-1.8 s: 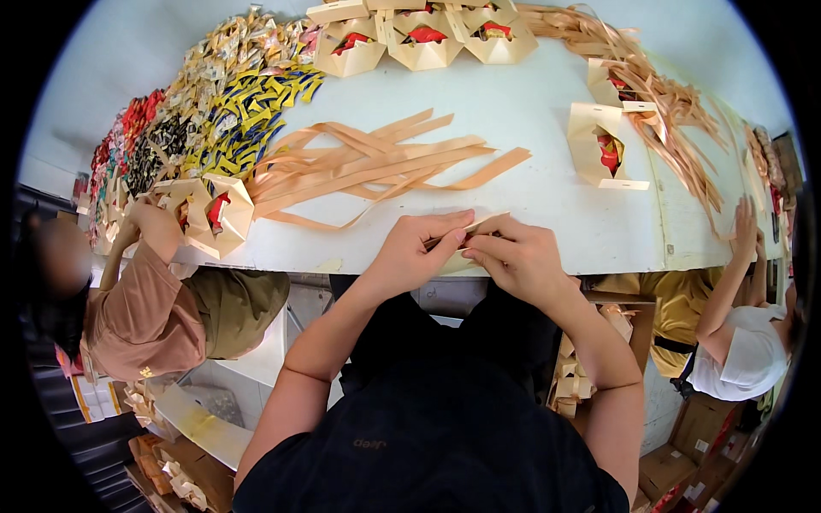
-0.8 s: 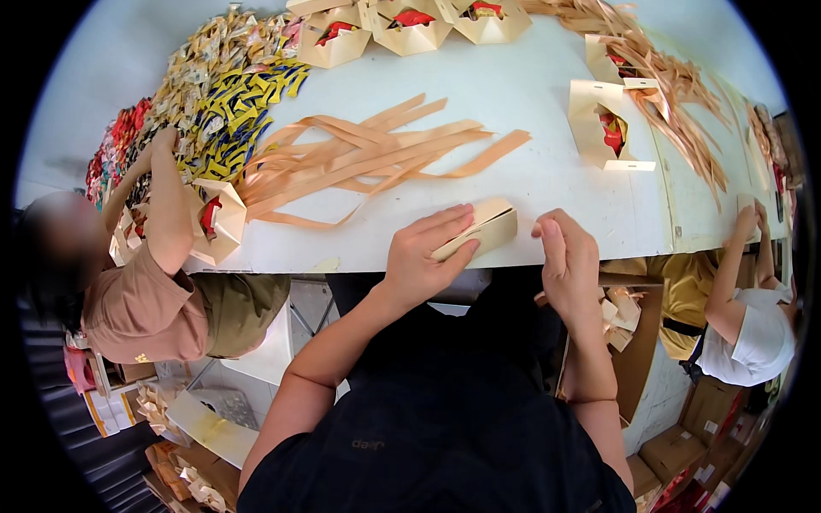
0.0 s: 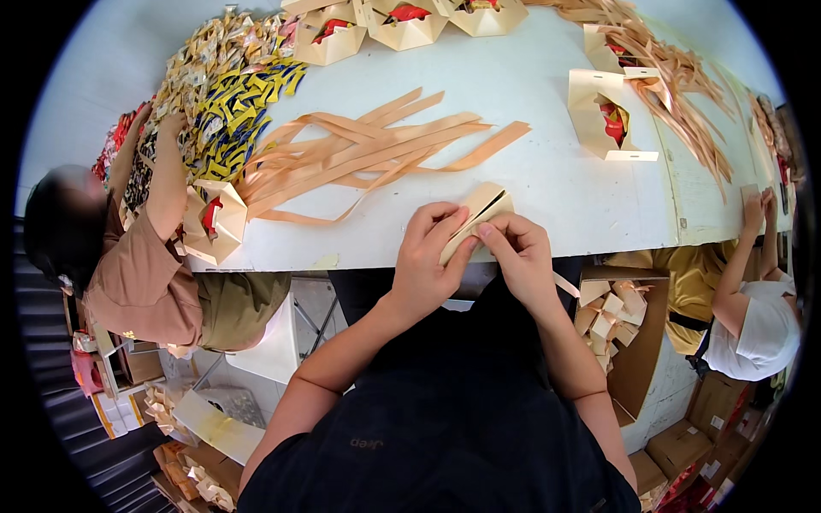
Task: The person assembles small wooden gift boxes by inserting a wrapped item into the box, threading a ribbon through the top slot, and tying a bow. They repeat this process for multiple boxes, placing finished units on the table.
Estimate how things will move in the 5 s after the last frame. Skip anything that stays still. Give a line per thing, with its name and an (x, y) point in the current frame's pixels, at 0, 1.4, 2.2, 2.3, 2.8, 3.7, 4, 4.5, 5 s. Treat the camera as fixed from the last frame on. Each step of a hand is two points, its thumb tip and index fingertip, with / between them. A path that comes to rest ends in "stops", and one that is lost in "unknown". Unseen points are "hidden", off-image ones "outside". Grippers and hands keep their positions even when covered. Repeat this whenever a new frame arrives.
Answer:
peach satin ribbon: (564, 285) (447, 198) (512, 165) (514, 172) (479, 238) (459, 227) (484, 207) (471, 216) (478, 215)
left hand: (471, 241)/(465, 210) (450, 201)/(467, 206) (484, 194)/(496, 203) (487, 195)/(497, 204) (477, 198)/(493, 207) (464, 212)/(480, 181) (438, 202)/(479, 192) (368, 227)/(351, 204) (454, 227)/(450, 222)
right hand: (480, 229)/(478, 241) (468, 229)/(486, 233) (560, 173)/(552, 187) (520, 180)/(517, 200) (493, 253)/(494, 237) (502, 197)/(490, 201) (545, 192)/(534, 191) (583, 201)/(562, 216) (494, 221)/(499, 216)

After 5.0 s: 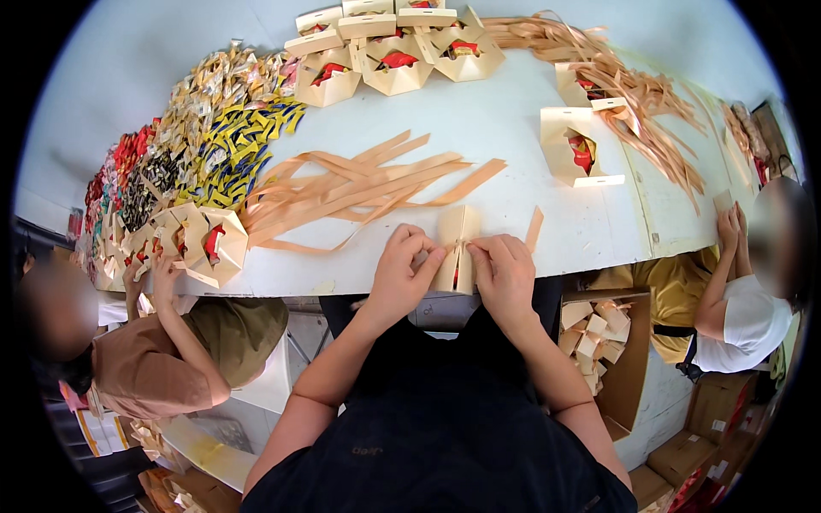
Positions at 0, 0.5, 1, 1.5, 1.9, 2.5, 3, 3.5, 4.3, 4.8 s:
small wooden gift box: (457, 249) (454, 264) (468, 269) (468, 277) (469, 270) (500, 279) hidden hidden hidden hidden
peach satin ribbon: (462, 244) (462, 244) (476, 257) (479, 264) (481, 256) (503, 282) hidden hidden hidden hidden
small wooden gift box: hidden hidden hidden hidden (504, 100) (504, 100) (504, 100) (504, 100) (504, 100) (512, 150)
peach satin ribbon: hidden hidden hidden hidden hidden hidden hidden (533, 202) (608, 298) (566, 274)
peach satin ribbon: hidden hidden hidden hidden hidden hidden (468, 188) (479, 214) (483, 207) (483, 207)
left hand: (440, 255)/(436, 252) (455, 245)/(458, 239) (470, 261)/(466, 249) (470, 256)/(468, 247) (473, 259)/(478, 248) (470, 258)/(470, 254) (454, 199)/(447, 190) (492, 235)/(495, 218) (500, 178)/(503, 146) (506, 198)/(512, 190)
right hand: (476, 249)/(480, 244) (474, 250)/(476, 247) (483, 258)/(494, 263) (477, 267)/(477, 253) (474, 257)/(480, 250) (551, 288)/(554, 289) (605, 298)/(617, 292) (524, 198)/(509, 199) (727, 346)/(706, 341) (555, 260)/(563, 240)

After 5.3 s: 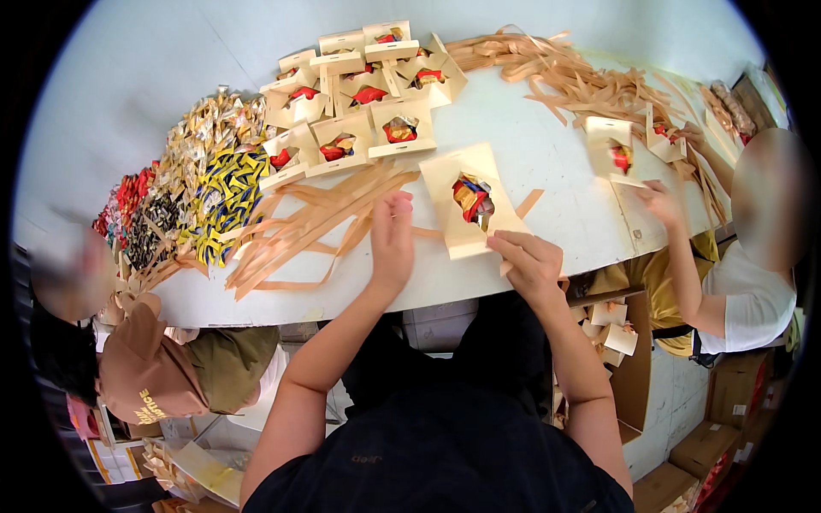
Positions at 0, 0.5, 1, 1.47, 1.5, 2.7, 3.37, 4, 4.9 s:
small wooden gift box: (471, 200) (442, 281) (435, 281) (437, 277) (436, 276) (440, 277) (439, 276) (447, 281) (437, 276)
peach satin ribbon: (505, 268) (476, 324) (461, 306) (472, 282) (471, 280) (444, 277) (407, 271) (448, 240) (437, 274)
left hand: (412, 206)/(416, 197) (426, 261)/(433, 247) (432, 280)/(431, 273) (444, 298)/(437, 276) (444, 297)/(436, 276) (435, 279)/(434, 276) (334, 282)/(339, 285) (448, 257)/(455, 258) (433, 255)/(450, 262)
right hand: (507, 253)/(492, 240) (477, 308)/(459, 299) (457, 294)/(443, 284) (449, 282)/(453, 264) (450, 281)/(458, 260) (446, 271)/(454, 279) (433, 283)/(461, 283) (448, 297)/(471, 291) (443, 301)/(459, 294)

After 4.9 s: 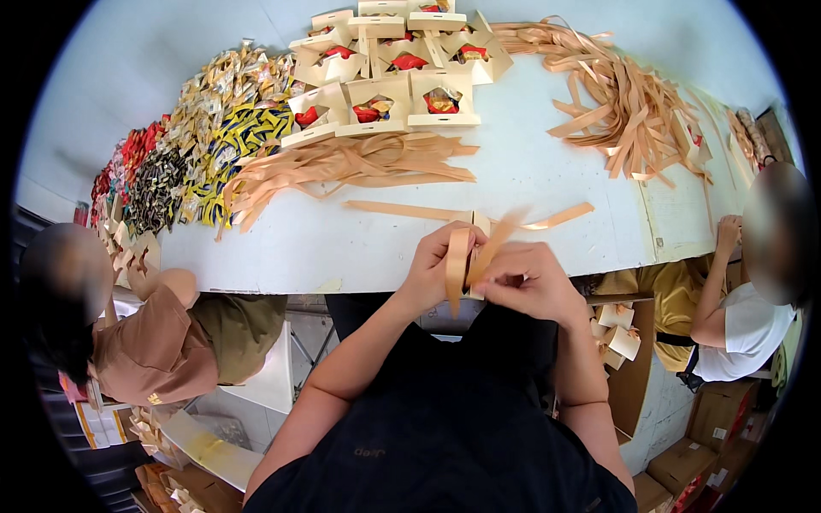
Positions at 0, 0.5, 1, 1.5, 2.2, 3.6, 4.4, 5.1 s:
peach satin ribbon: (472, 254) (478, 267) (459, 235) (465, 230) (471, 229) (466, 248) (474, 246) (474, 249)
left hand: (469, 234)/(484, 243) (469, 253)/(483, 265) (420, 221)/(460, 236) (415, 209)/(450, 195) (406, 208)/(437, 203) (448, 273)/(446, 272) (469, 252)/(465, 237) (461, 244)/(460, 228)
right hand: (477, 283)/(493, 278) (480, 247)/(485, 239) (466, 224)/(479, 238) (467, 220)/(463, 236) (526, 207)/(508, 225) (483, 238)/(490, 238) (482, 239)/(488, 245) (472, 252)/(477, 247)

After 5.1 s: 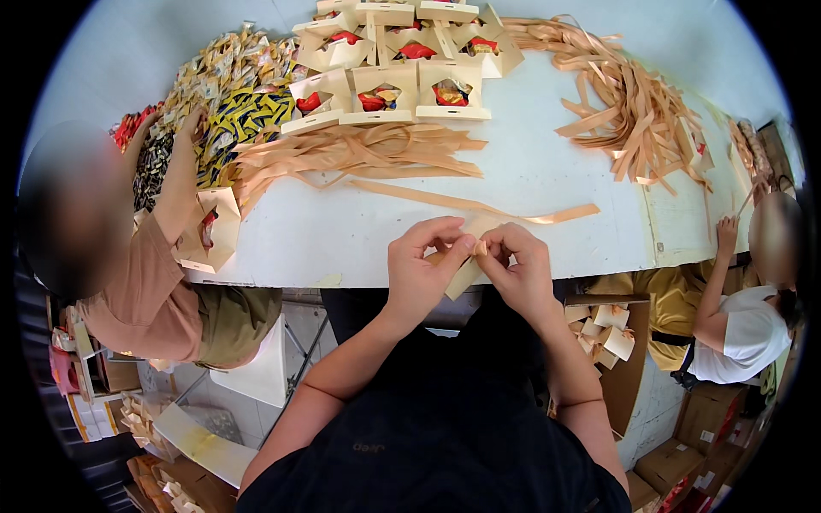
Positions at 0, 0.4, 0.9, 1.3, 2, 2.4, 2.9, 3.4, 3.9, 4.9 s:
small wooden gift box: (470, 256) (467, 255) (555, 291) hidden hidden hidden hidden hidden hidden hidden
peach satin ribbon: (480, 248) (479, 241) (551, 317) hidden hidden hidden hidden hidden hidden hidden
small wooden gift box: (450, 91) (450, 91) (450, 91) (450, 91) (471, 177) (463, 262) (460, 265) (462, 255) (459, 247) (467, 247)
peach satin ribbon: (475, 206) (475, 206) (475, 206) (475, 206) (475, 206) (475, 206) (475, 206) (475, 206) (500, 212) (570, 260)
left hand: (467, 242)/(466, 225) (469, 240)/(473, 239) (469, 260)/(476, 260) (454, 248)/(456, 245) (400, 223)/(423, 212) (438, 229)/(451, 225) (445, 249)/(463, 237) (455, 260)/(458, 233) (463, 271)/(450, 230) (464, 270)/(459, 248)
right hand: (478, 251)/(482, 246) (472, 246)/(477, 243) (608, 303)/(603, 303) (538, 204)/(540, 186) (516, 229)/(498, 214) (485, 300)/(466, 290) (468, 273)/(481, 257) (472, 255)/(480, 242) (580, 201)/(599, 210) (547, 265)/(545, 273)

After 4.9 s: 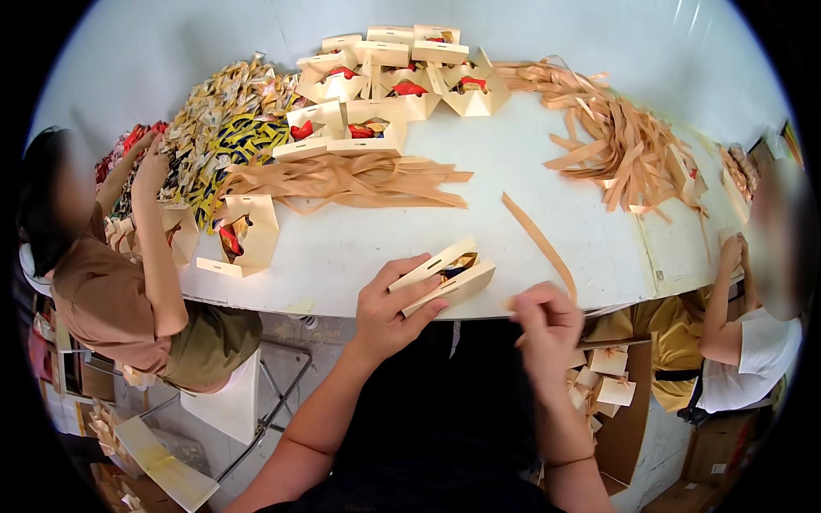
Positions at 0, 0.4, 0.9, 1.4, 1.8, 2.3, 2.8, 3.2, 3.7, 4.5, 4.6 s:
small wooden gift box: (448, 276) (443, 273) (441, 274) (437, 281) (434, 284) (439, 297) (444, 290) (441, 295) stops
peach satin ribbon: (554, 256) (543, 279) (533, 287) (531, 263) (541, 271) (548, 275) (557, 273) stops
left hand: (445, 303)/(439, 278) (448, 298)/(436, 278) (447, 299)/(436, 281) (445, 302)/(442, 282) (448, 299)/(443, 276) (445, 305)/(431, 275) (425, 293)/(421, 264) (426, 289)/(425, 262) (423, 289)/(424, 262) (419, 265)/(427, 262) (419, 267)/(429, 262)
right hand: (535, 293)/(534, 302) (475, 291)/(476, 311) (455, 278)/(455, 290) (451, 283)/(456, 275) (452, 272)/(459, 277) (451, 256)/(456, 257) (445, 255)/(454, 232) (434, 263)/(449, 236) stops

